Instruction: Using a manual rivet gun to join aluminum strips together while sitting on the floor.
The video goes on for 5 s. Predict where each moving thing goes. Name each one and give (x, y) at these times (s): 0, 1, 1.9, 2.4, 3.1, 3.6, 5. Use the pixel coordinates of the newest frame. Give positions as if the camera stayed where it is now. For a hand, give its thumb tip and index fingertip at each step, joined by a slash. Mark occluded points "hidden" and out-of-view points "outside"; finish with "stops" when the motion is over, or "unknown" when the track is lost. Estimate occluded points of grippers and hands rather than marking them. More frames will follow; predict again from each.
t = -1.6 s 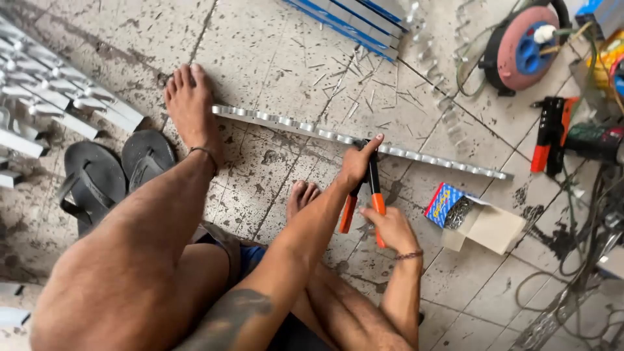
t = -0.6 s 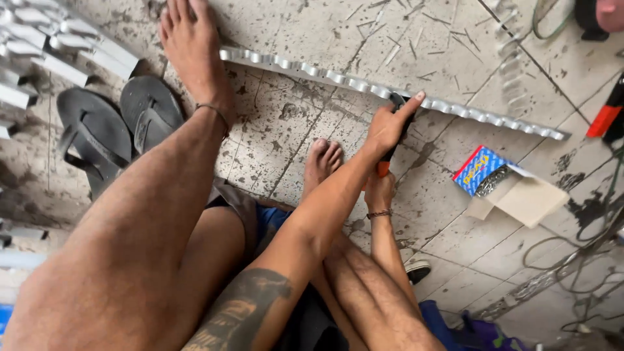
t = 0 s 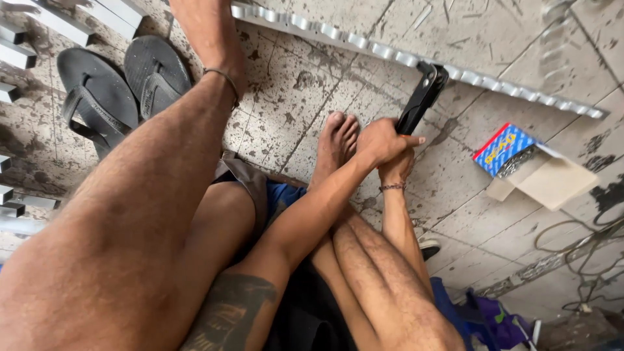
black hand rivet gun with orange grips: (417, 105) (434, 155) (433, 154) (421, 140) (464, 143) (443, 145) (436, 166)
left hand: (423, 143)/(399, 140) (494, 91)/(461, 126) (454, 94)/(462, 103) (438, 78)/(431, 84) (505, 95)/(478, 136) (459, 62)/(459, 79) unknown
right hand: (390, 153)/(383, 159) (391, 175)/(383, 198) (406, 157)/(394, 162) (408, 162)/(396, 170) (433, 160)/(419, 174) (452, 169)/(424, 187) (445, 153)/(444, 159)

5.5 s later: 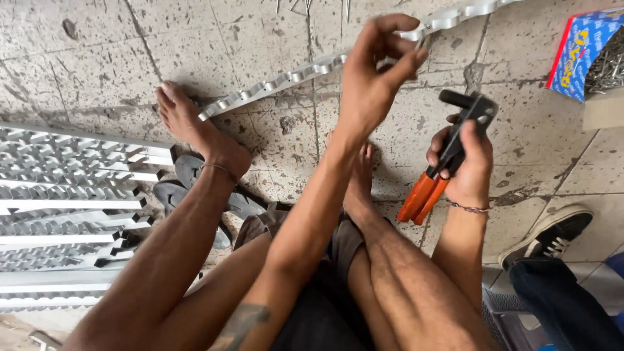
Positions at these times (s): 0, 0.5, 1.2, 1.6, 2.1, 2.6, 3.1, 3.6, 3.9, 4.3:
black hand rivet gun with orange grips: (451, 151) (433, 162) (438, 175) (437, 183) (442, 184) (444, 183) (446, 186) (448, 184) (439, 182) (449, 189)
small metal rivet and nozzle tip: (421, 42) (401, 115) (400, 142) (403, 145) (422, 151) (423, 161) (426, 176) (423, 168) (419, 169) (428, 180)
left hand: (424, 57)/(416, 28) (387, 127)/(382, 96) (393, 157)/(390, 140) (400, 160)/(391, 139) (413, 167)/(410, 148) (419, 171)/(425, 154) (420, 188)/(414, 170) (426, 188)/(419, 151) (418, 184)/(416, 169) (429, 202)/(421, 171)
right hand: (468, 126)/(451, 123) (471, 148)/(427, 130) (463, 178)/(417, 142) (466, 191)/(414, 148) (468, 192)/(414, 167) (459, 200)/(429, 157) (455, 206)/(443, 150) (455, 207)/(433, 158) (445, 204)/(432, 149) (459, 212)/(437, 155)

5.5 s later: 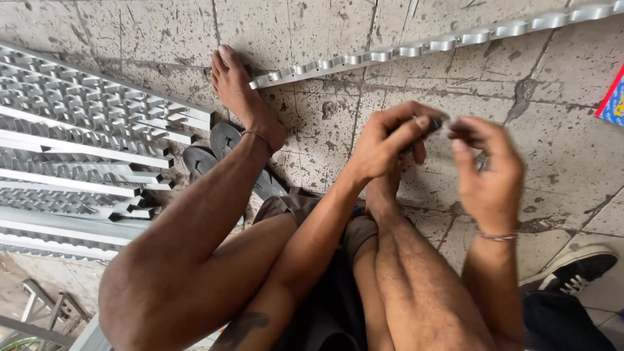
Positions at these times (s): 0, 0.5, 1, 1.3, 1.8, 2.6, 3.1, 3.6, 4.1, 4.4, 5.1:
black hand rivet gun with orange grips: (421, 132) (414, 151) (423, 158) (429, 154) (417, 145) (440, 166) (464, 164) (494, 192) (504, 177) (512, 171) (521, 182)
small metal rivet and nozzle tip: (447, 125) (451, 155) (451, 162) (456, 156) hidden hidden hidden hidden hidden hidden (487, 136)
left hand: (427, 128)/(439, 121) (430, 152)/(432, 154) (436, 157)/(435, 162) (441, 154)/(445, 157) (408, 102)/(426, 79) (449, 110)/(427, 58) (456, 88)/(469, 89) (517, 149)/(521, 141) outside outside (474, 152)/(481, 132)
right hand: (449, 146)/(451, 127) (452, 147)/(460, 144) (455, 164)/(448, 162) (466, 154)/(456, 165) (412, 169)/(432, 138) (422, 206)/(423, 195) (428, 195)/(431, 189) (485, 189)/(479, 180) (539, 172)/(499, 162) (539, 164)/(502, 154) (555, 197)/(496, 160)

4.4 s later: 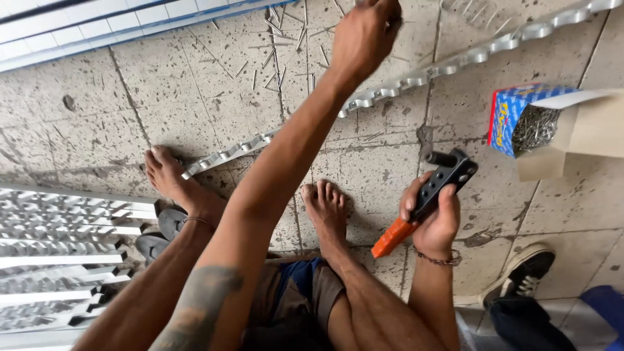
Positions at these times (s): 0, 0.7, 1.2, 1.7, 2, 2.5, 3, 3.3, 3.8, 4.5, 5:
black hand rivet gun with orange grips: (432, 195) (416, 229) (422, 239) (432, 244) (430, 248) (427, 257) (425, 259) (433, 261) (412, 247) (404, 296) (384, 283)
small metal rivet and nozzle tip: hidden (366, 208) (383, 225) (401, 237) (384, 234) (341, 186) (337, 185) (362, 202) (403, 249) (443, 279) (440, 250)
left hand: (392, 18)/(391, 23) (361, 220)/(359, 206) (370, 236)/(368, 218) (392, 254)/(383, 229) (403, 251)/(386, 222) (300, 194)/(298, 186) (255, 193)/(240, 174) (313, 212)/(298, 189) (404, 263)/(399, 237) (430, 296)/(439, 260) (426, 289)/(433, 252)
right hand: (451, 187)/(422, 180) (439, 246)/(398, 207) (443, 262)/(406, 212) (449, 270)/(409, 214) (428, 257)/(395, 218) (443, 271)/(397, 237) (440, 267)/(398, 238) (451, 275)/(403, 242) (416, 246)/(387, 216) (435, 255)/(378, 255) (430, 260)/(455, 235)

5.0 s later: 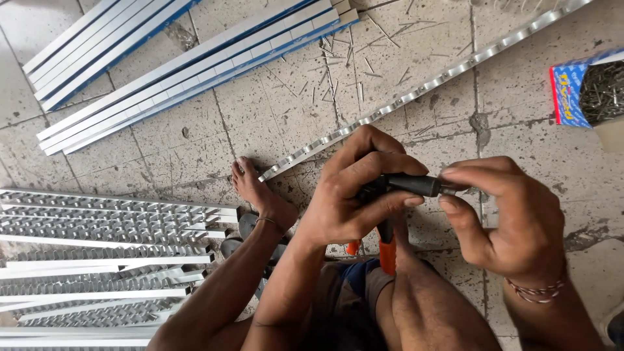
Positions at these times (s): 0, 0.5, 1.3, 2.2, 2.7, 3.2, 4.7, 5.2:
black hand rivet gun with orange grips: (382, 200) (395, 198) (383, 232) (374, 237) (400, 221) (368, 230) (361, 244) (365, 165)
small metal rivet and nozzle tip: (448, 186) (457, 190) (453, 202) (458, 219) (457, 216) (455, 214) (440, 189) (380, 130)
left hand: (419, 202)/(419, 169) (428, 204)/(427, 176) (419, 207)/(418, 178) (426, 224)/(428, 203) (440, 213)/(436, 194) (414, 224)/(414, 195) (412, 214)/(409, 187) (388, 159)/(382, 120)
right hand: (441, 199)/(457, 169) (457, 193)/(467, 186) (452, 200)/(466, 184) (461, 216)/(474, 205) (477, 199)/(466, 208) (461, 209)/(471, 208) (443, 190)/(444, 187) (400, 201)/(413, 132)

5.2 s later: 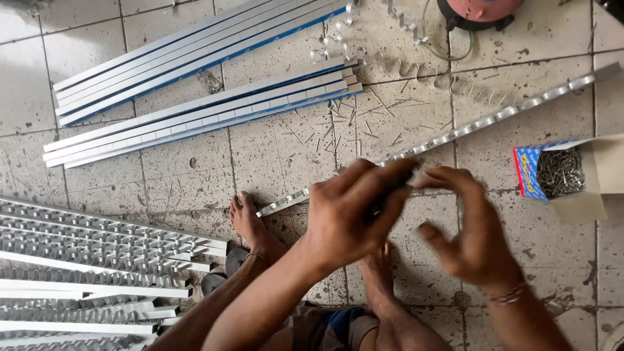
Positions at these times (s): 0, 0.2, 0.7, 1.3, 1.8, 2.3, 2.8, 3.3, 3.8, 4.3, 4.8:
black hand rivet gun with orange grips: (385, 190) (379, 203) (387, 201) (397, 197) (445, 199) (445, 204) (456, 170) (419, 188) (408, 190) (409, 201) (408, 206)
small metal rivet and nozzle tip: (394, 167) (378, 150) (374, 151) (370, 151) (407, 99) (402, 109) (394, 124) (381, 147) (375, 148) (379, 166) hidden
left hand: (404, 188)/(404, 156) (374, 173)/(373, 134) (365, 145)/(380, 149) (383, 153)/(393, 144) (405, 99)/(411, 93) (420, 63)/(421, 64) (410, 99)/(413, 84) (367, 148)/(367, 134) (373, 161)/(367, 142) (376, 163)/(378, 155) (377, 170)/(386, 163)
right hand: (408, 227)/(422, 171) (393, 203)/(404, 173) (390, 228)/(390, 218) (398, 217)/(398, 216) (460, 204)/(422, 205) (450, 212)/(419, 215) (459, 181)/(427, 185) (420, 203)/(390, 203) (390, 207)/(374, 197) (393, 216)/(379, 223) (389, 219)/(375, 225)

